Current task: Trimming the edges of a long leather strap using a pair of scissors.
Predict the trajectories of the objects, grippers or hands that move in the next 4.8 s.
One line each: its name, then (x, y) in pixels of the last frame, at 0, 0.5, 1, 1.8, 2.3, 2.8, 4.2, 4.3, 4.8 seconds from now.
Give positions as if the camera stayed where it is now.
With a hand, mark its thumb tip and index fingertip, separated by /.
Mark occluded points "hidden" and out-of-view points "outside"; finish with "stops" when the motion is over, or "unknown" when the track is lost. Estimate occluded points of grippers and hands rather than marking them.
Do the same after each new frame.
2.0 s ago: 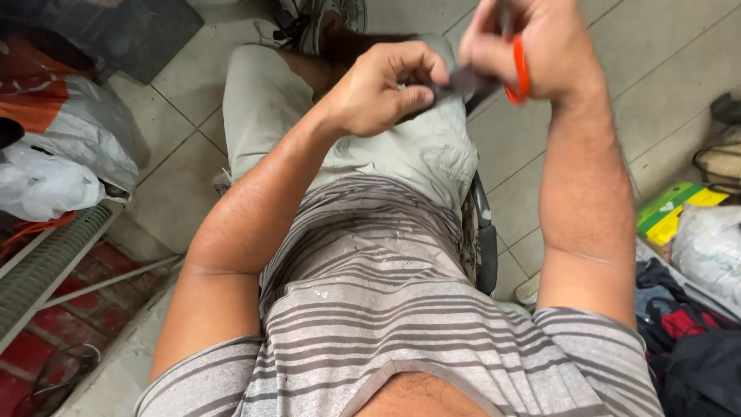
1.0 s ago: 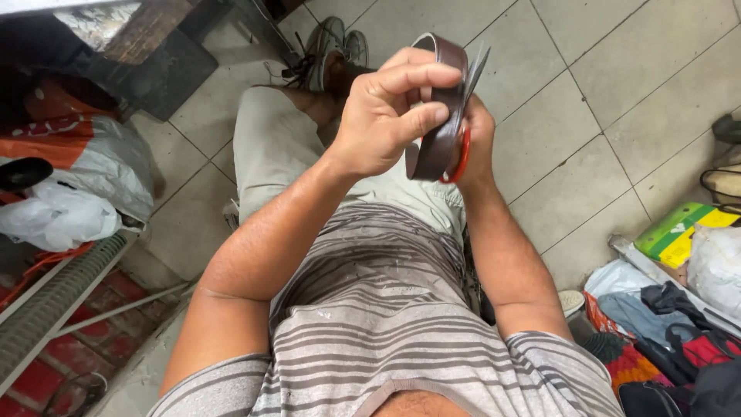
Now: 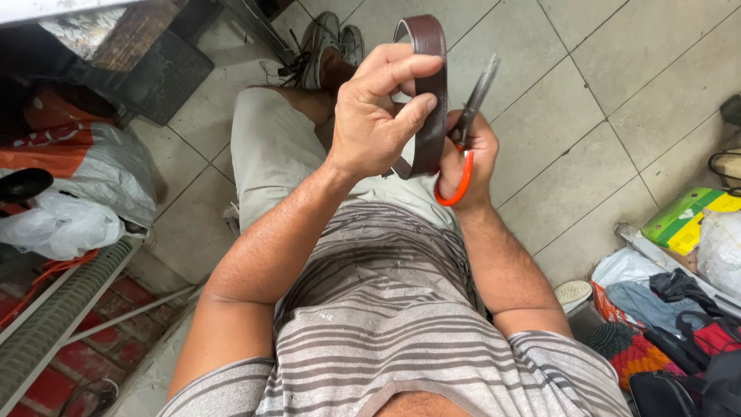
dark brown leather strap: (432, 95) (455, 104) (409, 108) (411, 47) (407, 62) (417, 95) (384, 114) (385, 113) (398, 125)
orange-handled scissors: (464, 130) (537, 82) (428, 145) (461, 100) (442, 104) (436, 129) (437, 157) (439, 157) (452, 133)
left hand: (429, 97)/(438, 62) (423, 87)/(429, 37) (418, 86)/(421, 54) (404, 59)/outside (409, 80)/(406, 14) (410, 88)/(415, 36) (356, 18)/(332, 39) (357, 22)/(335, 41) (385, 92)/(384, 47)
right hand: (437, 127)/(447, 133) (475, 111)/(506, 90) (393, 142)/(411, 135) (418, 109)/(441, 98) (414, 122)/(424, 112) (401, 148)/(411, 130) (403, 162)/(418, 150) (405, 164)/(420, 152) (436, 139)/(427, 136)

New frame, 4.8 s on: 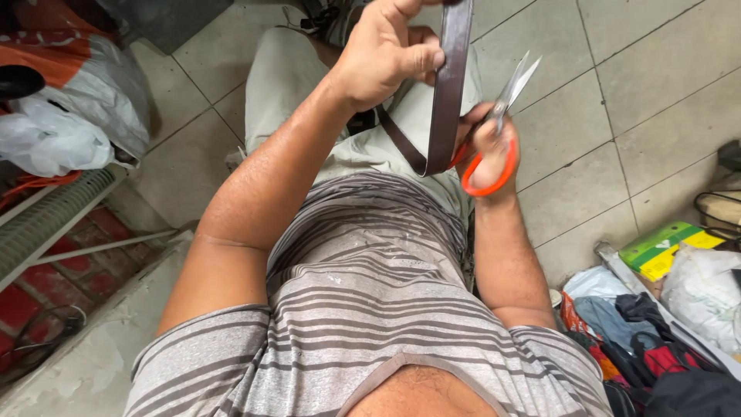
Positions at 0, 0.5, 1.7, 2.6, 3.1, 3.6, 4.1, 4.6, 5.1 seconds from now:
dark brown leather strap: (447, 98) (455, 62) (453, 57) (430, 105) (426, 87) (428, 88) (427, 85) (423, 89) (427, 103)
orange-handled scissors: (497, 118) (460, 127) (476, 113) (473, 132) (440, 155) (440, 154) (444, 146) (458, 132) (451, 147)
left hand: (444, 59)/(453, 9) (434, 80)/(454, 25) (450, 81)/(434, 29) (426, 114)/(420, 92) (426, 98)/(418, 60) (425, 106)/(421, 65) (429, 109)/(420, 45) (429, 124)/(420, 41) (428, 102)/(428, 47)
right hand: (480, 121)/(468, 118) (425, 137)/(440, 121) (449, 109)/(463, 114) (434, 126)/(454, 124) (419, 168)/(425, 161) (420, 157)/(424, 162) (425, 157)/(427, 149) (441, 138)/(437, 136) (420, 153)/(431, 138)

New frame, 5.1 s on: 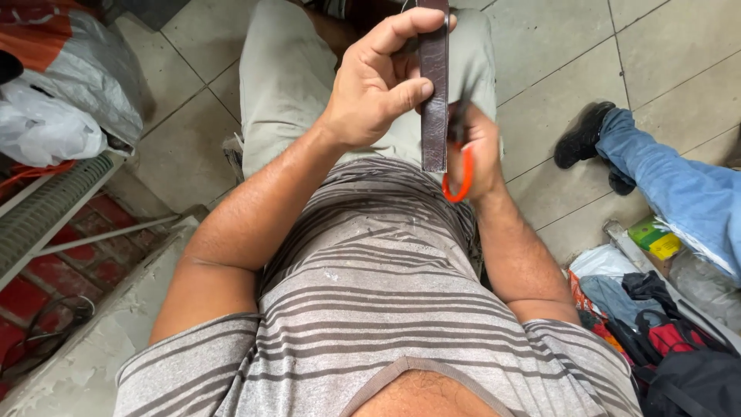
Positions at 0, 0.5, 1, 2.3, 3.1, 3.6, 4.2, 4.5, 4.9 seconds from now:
dark brown leather strap: (434, 87) (438, 92) (432, 92) (426, 111) (422, 117) (420, 118) (422, 122) (430, 134) (427, 114)
orange-handled scissors: (459, 133) (451, 137) (465, 125) (467, 148) (440, 161) (440, 165) (438, 164) (444, 154) (470, 134)
left hand: (435, 86)/(436, 22) (432, 97)/(443, 28) (424, 84)/(424, 13) (421, 72)/(419, 24) (405, 72)/(400, 42) (402, 72)/(399, 46) (410, 89)/(410, 37) (415, 115)/(429, 38) (418, 122)/(422, 33)
right hand: (425, 140)/(438, 123) (415, 137)/(428, 137) (433, 124)/(442, 136) (440, 154)/(444, 149) (406, 170)/(420, 168) (405, 182)/(423, 173) (400, 179)/(421, 169) (405, 162)/(414, 146) (432, 149)/(441, 139)

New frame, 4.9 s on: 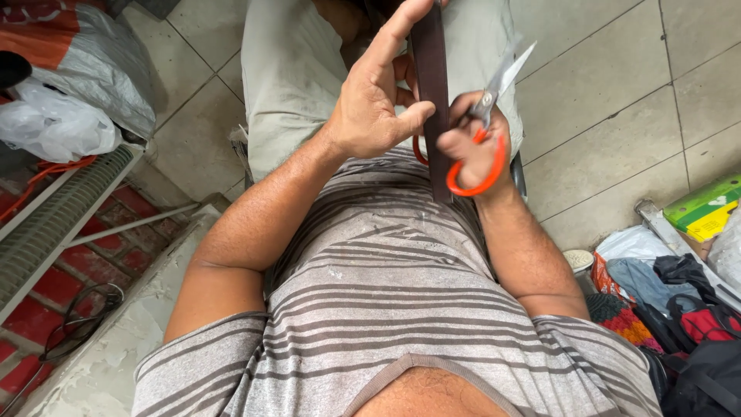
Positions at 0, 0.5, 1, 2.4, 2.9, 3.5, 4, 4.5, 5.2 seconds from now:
dark brown leather strap: (434, 95) (432, 104) (434, 126) (424, 114) (435, 111) (443, 97) (448, 82) (449, 83) (444, 99)
orange-handled scissors: (483, 114) (466, 127) (453, 143) (469, 119) (458, 120) (496, 77) (510, 123) (486, 142) (463, 137)
left hand: (424, 104)/(425, 2) (426, 70)/outside (419, 72)/(417, 13) (422, 58)/outside (428, 79)/outside (431, 52)/outside outside/(381, 9) (442, 31)/(430, 1) (440, 65)/outside
right hand: (441, 133)/(451, 121) (435, 138)/(444, 127) (410, 156)/(431, 147) (437, 144)/(445, 136) (421, 129)/(431, 121) (452, 89)/(468, 78) (462, 141)/(485, 124) (447, 144)/(469, 136) (425, 157)/(441, 139)

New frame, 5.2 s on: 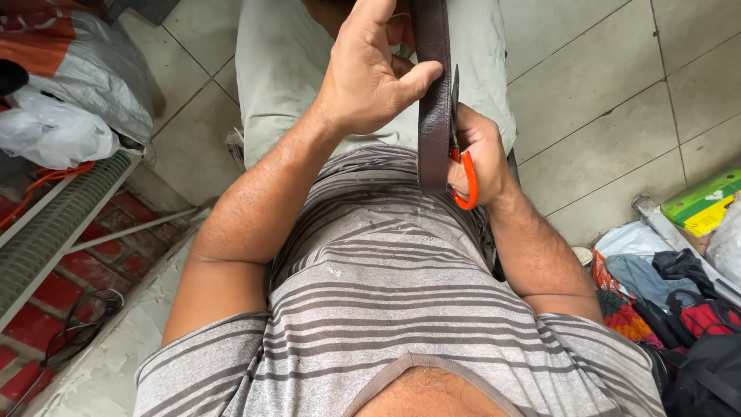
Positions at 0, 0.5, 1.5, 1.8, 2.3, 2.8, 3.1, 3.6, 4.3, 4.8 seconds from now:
dark brown leather strap: (435, 100) (436, 100) (429, 89) (427, 95) (429, 101) (412, 82) (416, 83) (410, 99) (417, 101) (416, 101)
orange-handled scissors: (455, 137) (454, 135) (485, 117) (453, 122) (447, 129) (465, 139) (460, 155) (440, 125) stops
left hand: (431, 66)/outside (432, 76)/(428, 0) (422, 64)/outside (432, 78)/outside (428, 88)/outside outside (412, 27)/outside (412, 43)/(398, 0) (418, 73)/(406, 1) (419, 75)/(403, 4)
right hand: (418, 158)/(434, 139) (415, 143)/(436, 143) (445, 131)/(453, 123) (428, 142)/(418, 108) (411, 144)/(425, 135) (423, 151)/(444, 135) (424, 156)/(442, 144) (407, 150)/(413, 121) (397, 153)/(420, 138) (396, 154)/(415, 132)

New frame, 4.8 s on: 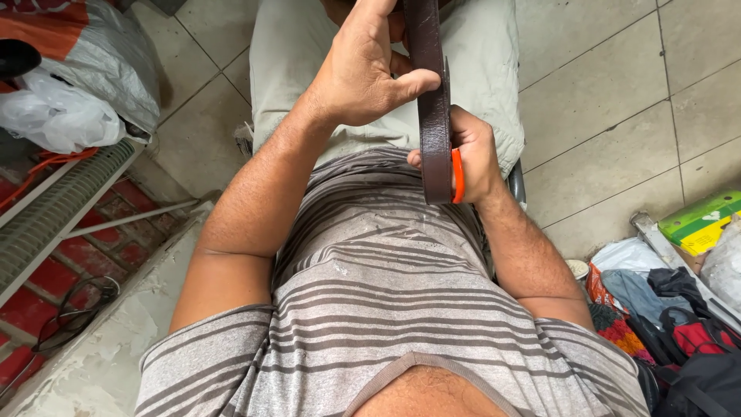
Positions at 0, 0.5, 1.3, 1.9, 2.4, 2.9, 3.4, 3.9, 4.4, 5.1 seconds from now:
dark brown leather strap: (433, 104) (429, 106) (428, 110) (435, 118) (446, 100) (444, 81) (464, 84) (466, 94) (455, 80) (500, 38)
orange-handled scissors: (452, 134) (484, 131) (480, 116) (481, 166) (490, 171) (489, 166) (507, 49) (492, 97) (479, 138) (656, 64)
left hand: (437, 78)/(427, 7) (426, 32)/outside (428, 41)/outside outside/(394, 16) unknown
right hand: (406, 156)/(427, 135) (433, 143)/(455, 132) (428, 139)/(452, 119) (445, 171)/(462, 161) (463, 178)/(477, 164) (466, 177)/(477, 166) (487, 41)/(491, 32) (466, 95)/(460, 98) (437, 148)/(457, 151) (595, 72)/(614, 58)

